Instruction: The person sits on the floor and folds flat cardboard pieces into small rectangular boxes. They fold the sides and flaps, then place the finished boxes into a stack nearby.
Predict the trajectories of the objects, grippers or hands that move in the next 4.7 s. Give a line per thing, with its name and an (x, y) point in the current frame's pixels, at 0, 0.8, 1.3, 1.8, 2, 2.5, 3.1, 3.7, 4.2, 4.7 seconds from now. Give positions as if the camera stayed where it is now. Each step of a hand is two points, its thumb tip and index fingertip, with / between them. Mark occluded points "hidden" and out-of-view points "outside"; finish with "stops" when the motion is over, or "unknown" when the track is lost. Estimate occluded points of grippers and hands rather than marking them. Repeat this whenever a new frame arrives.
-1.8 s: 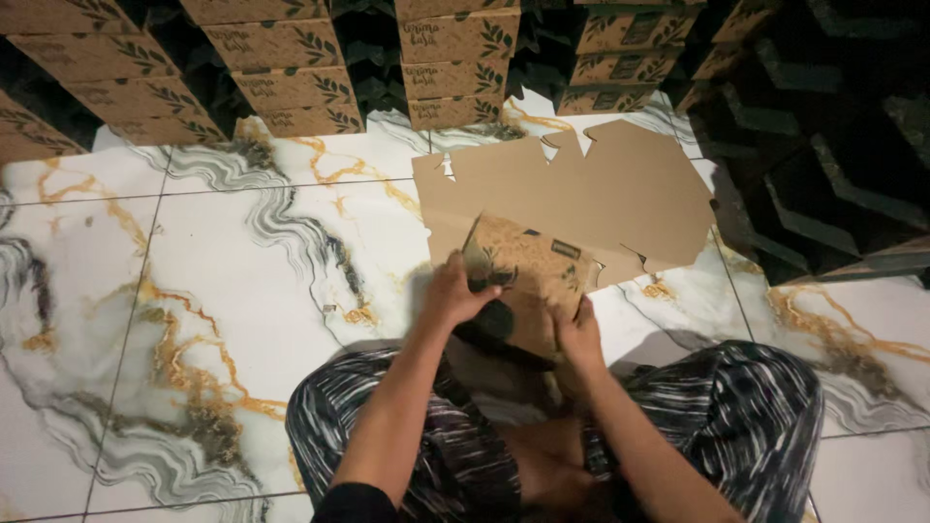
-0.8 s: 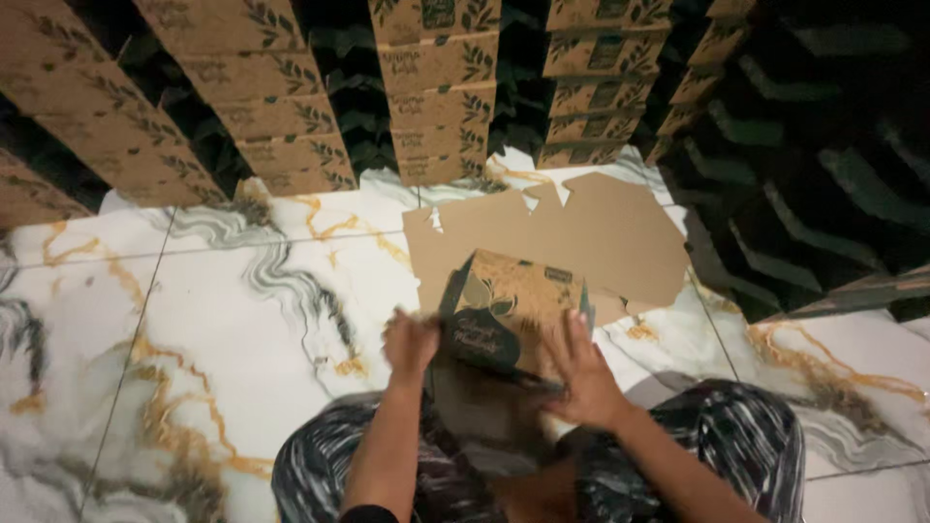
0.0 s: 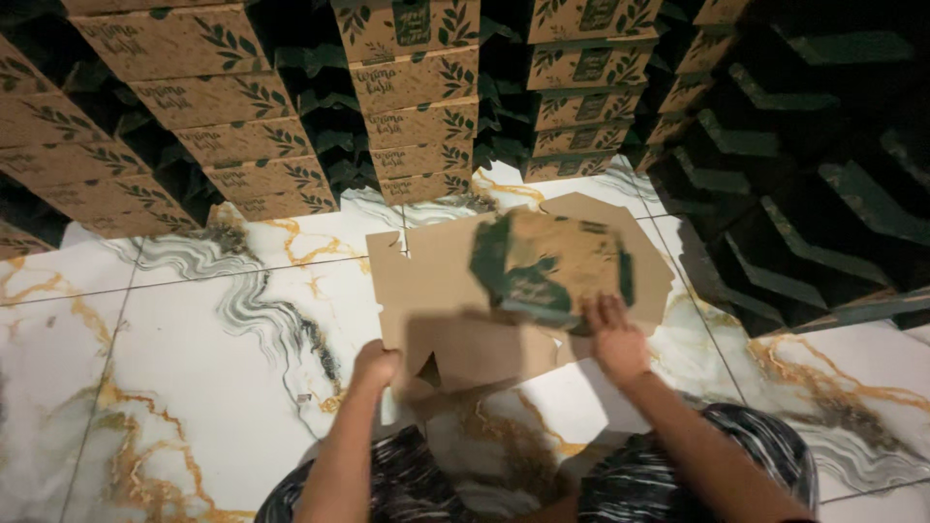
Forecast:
folded brown and green printed box: (555, 266) (595, 235) (601, 212) (615, 199) stops
stack of flat cardboard blanks: (509, 308) (449, 326) (413, 343) (433, 335) (433, 333) (443, 333) (450, 331) (421, 286) (438, 344) (438, 346)
left hand: (399, 349)/(396, 356) (318, 349)/(325, 354) (276, 409)/(271, 400) (299, 390)/(282, 399) (309, 395)/(287, 402) (317, 385)/(299, 393) (295, 385)/(278, 408) (228, 317)/(216, 311) (300, 366)/(276, 377) (304, 369)/(279, 376)
right hand: (598, 332)/(584, 290) (662, 256)/(660, 226) (605, 275)/(625, 240) (624, 274)/(644, 237) (561, 327)/(571, 318) (585, 329)/(604, 321) (595, 323)/(590, 315) (609, 285)/(608, 264) (581, 337)/(592, 310) (586, 323)/(599, 305)

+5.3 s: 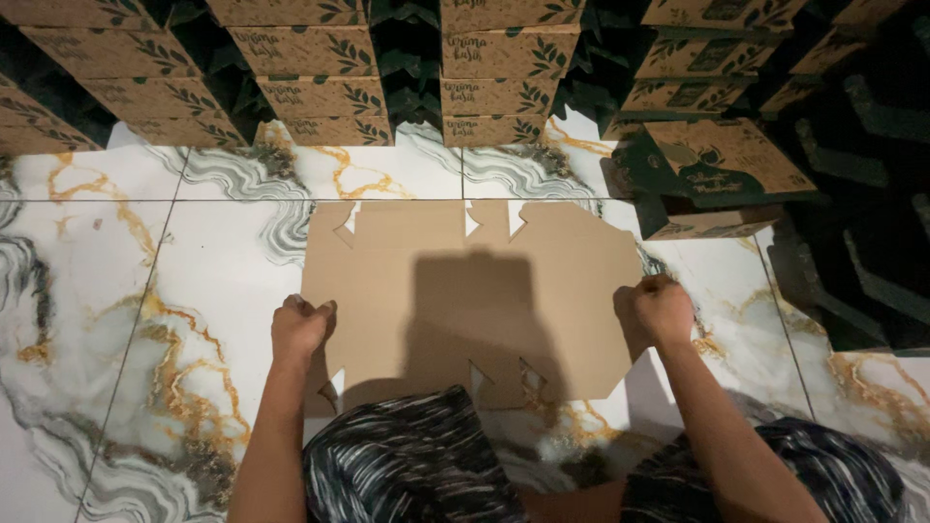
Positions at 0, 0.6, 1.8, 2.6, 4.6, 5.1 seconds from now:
stack of flat cardboard blanks: (469, 302) (469, 319) (496, 260) (524, 331) (552, 348) (542, 349)
left hand: (332, 305)/(311, 311) (323, 302)/(309, 316) (314, 279)/(304, 255) (389, 303)/(387, 280) (416, 319)/(389, 301) (404, 322)/(382, 307)
right hand: (643, 286)/(644, 282) (617, 282)/(625, 281) (692, 285)/(689, 271) (688, 311)/(706, 306) (545, 240)/(526, 240) (578, 314)/(578, 280)

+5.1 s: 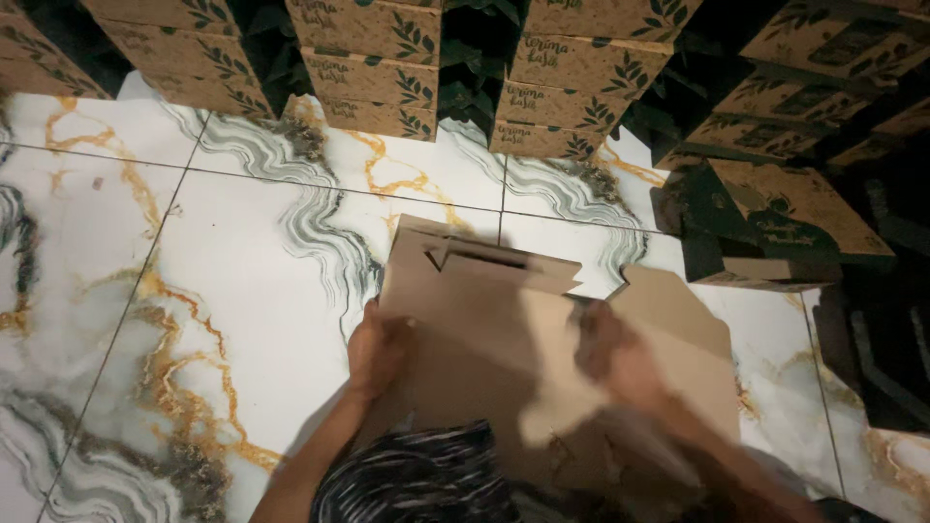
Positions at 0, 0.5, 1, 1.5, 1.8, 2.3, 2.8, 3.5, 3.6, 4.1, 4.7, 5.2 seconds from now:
stack of flat cardboard blanks: (549, 370) (527, 356) (512, 365) (500, 320) (536, 301) (553, 317) (541, 308) (536, 299) (536, 300) (513, 292) (495, 299) (473, 302)
left hand: (409, 323)/(387, 304) (380, 295)/(350, 273) (378, 291)/(349, 271) (360, 270)/(330, 261) (397, 242)/(378, 237) (400, 286)/(408, 293) (390, 291)/(406, 297) (386, 326)/(387, 313) (383, 331)/(387, 318) (365, 301)/(370, 304) (342, 312)/(343, 312) (324, 309)/(328, 306)
right hand: (589, 338)/(593, 303) (641, 284)/(641, 273) (585, 392)/(604, 355) (558, 361)/(561, 316) (419, 395)/(410, 329) (424, 356)/(421, 334) (471, 387)/(462, 325) (503, 355)/(522, 341) (494, 348)/(521, 317) (560, 409)/(553, 358) (537, 368)/(537, 297) (587, 381)/(580, 365)

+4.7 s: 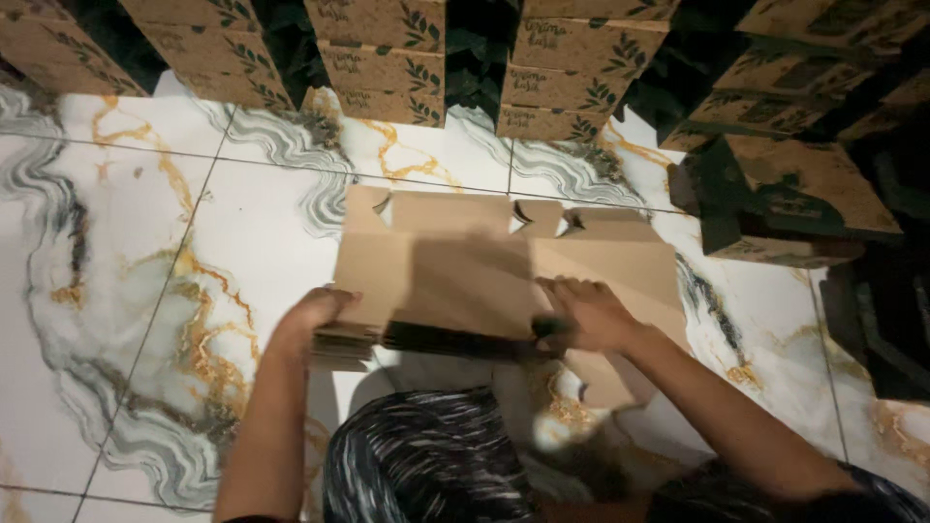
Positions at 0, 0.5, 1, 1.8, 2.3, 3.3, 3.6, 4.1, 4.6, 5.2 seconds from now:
stack of flat cardboard blanks: (506, 283) (486, 293) (498, 280) (503, 307) (487, 307) (492, 316) (463, 280) (462, 274) (444, 272) (442, 275)
left hand: (360, 296)/(361, 297) (343, 293)/(347, 292) (360, 266)/(352, 253) (462, 362)/(474, 353) (572, 387)/(560, 364) (540, 414)/(538, 402) (551, 416)/(547, 409) (568, 400)/(563, 394) (551, 381)/(544, 377) (550, 376)/(543, 372)
right hand: (547, 349)/(547, 281) (598, 363)/(591, 348) (569, 334)/(587, 310) (618, 365)/(590, 332) (601, 352)/(583, 332) (597, 362)/(583, 354) (596, 375)/(588, 370) (619, 329)/(614, 319) (612, 335)/(602, 335) (614, 336)/(603, 336)

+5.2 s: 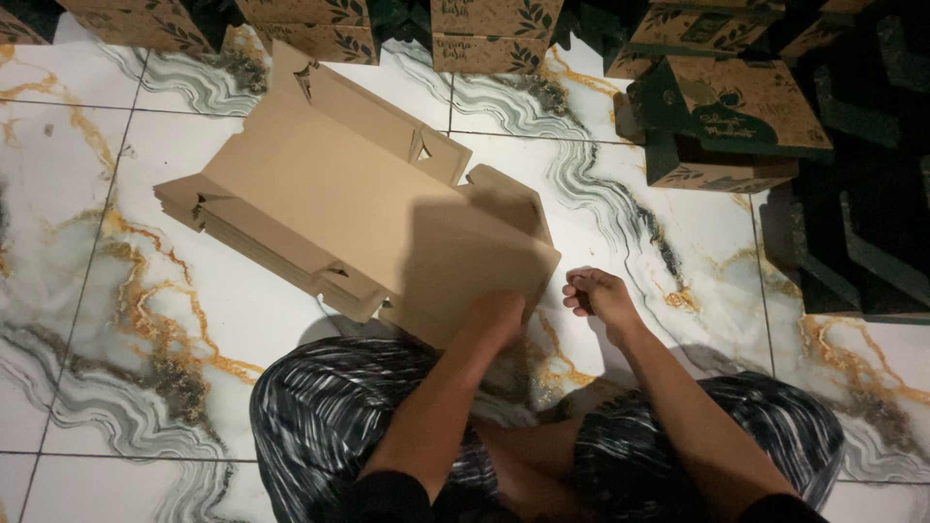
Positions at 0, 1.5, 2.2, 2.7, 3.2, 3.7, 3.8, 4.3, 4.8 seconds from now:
stack of flat cardboard blanks: (366, 215) (430, 245) stops
single cardboard blank with green printed flaps: (381, 200) (380, 200) (504, 239) (504, 240) (467, 247) (536, 239) (529, 249) (534, 256) (545, 248)
left hand: (517, 321)/(511, 317) (513, 332)/(506, 328) (538, 301)/(529, 284) (510, 283)/(502, 259) (507, 289)/(499, 260) (388, 231)/(352, 215) (371, 241)/(335, 232) (382, 238)/(380, 239) (445, 254)/(422, 226)
right hand: (577, 277)/(567, 278) (528, 284)/(529, 253) (637, 219)/(650, 210) (612, 205)/(602, 187) (450, 227)/(441, 208) (682, 218)/(672, 210) (676, 244)/(668, 242) (651, 258)/(648, 259) (670, 233)/(686, 247)

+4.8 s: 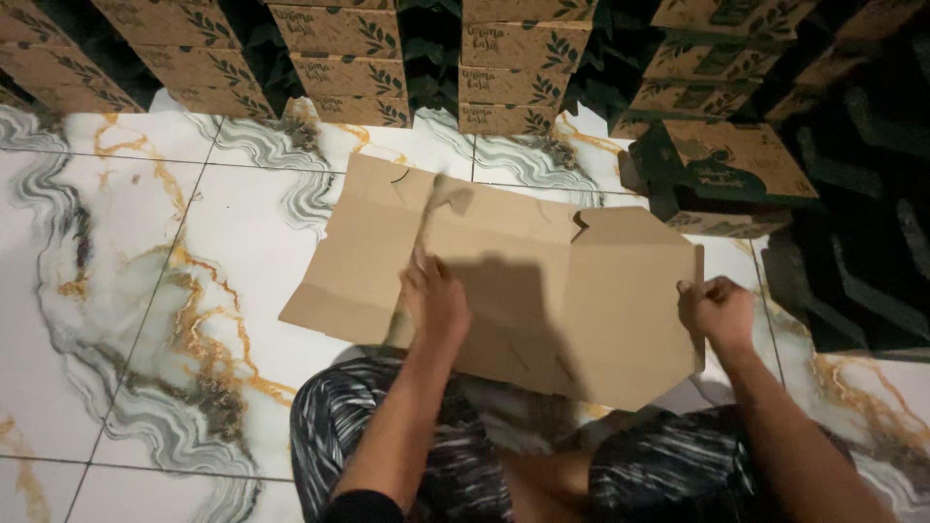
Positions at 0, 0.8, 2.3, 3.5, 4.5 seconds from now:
single cardboard blank with green printed flaps: (559, 293) (516, 267) (507, 295) (486, 263) (490, 267)
left hand: (464, 298)/(443, 271) (476, 284)/(465, 276) (474, 283)/(463, 278) (524, 255)/(515, 218) (551, 272)/(557, 243)
right hand: (682, 280)/(699, 295) (610, 217)/(619, 206) (611, 299)/(590, 278) (439, 298)/(405, 218) (599, 295)/(589, 253)

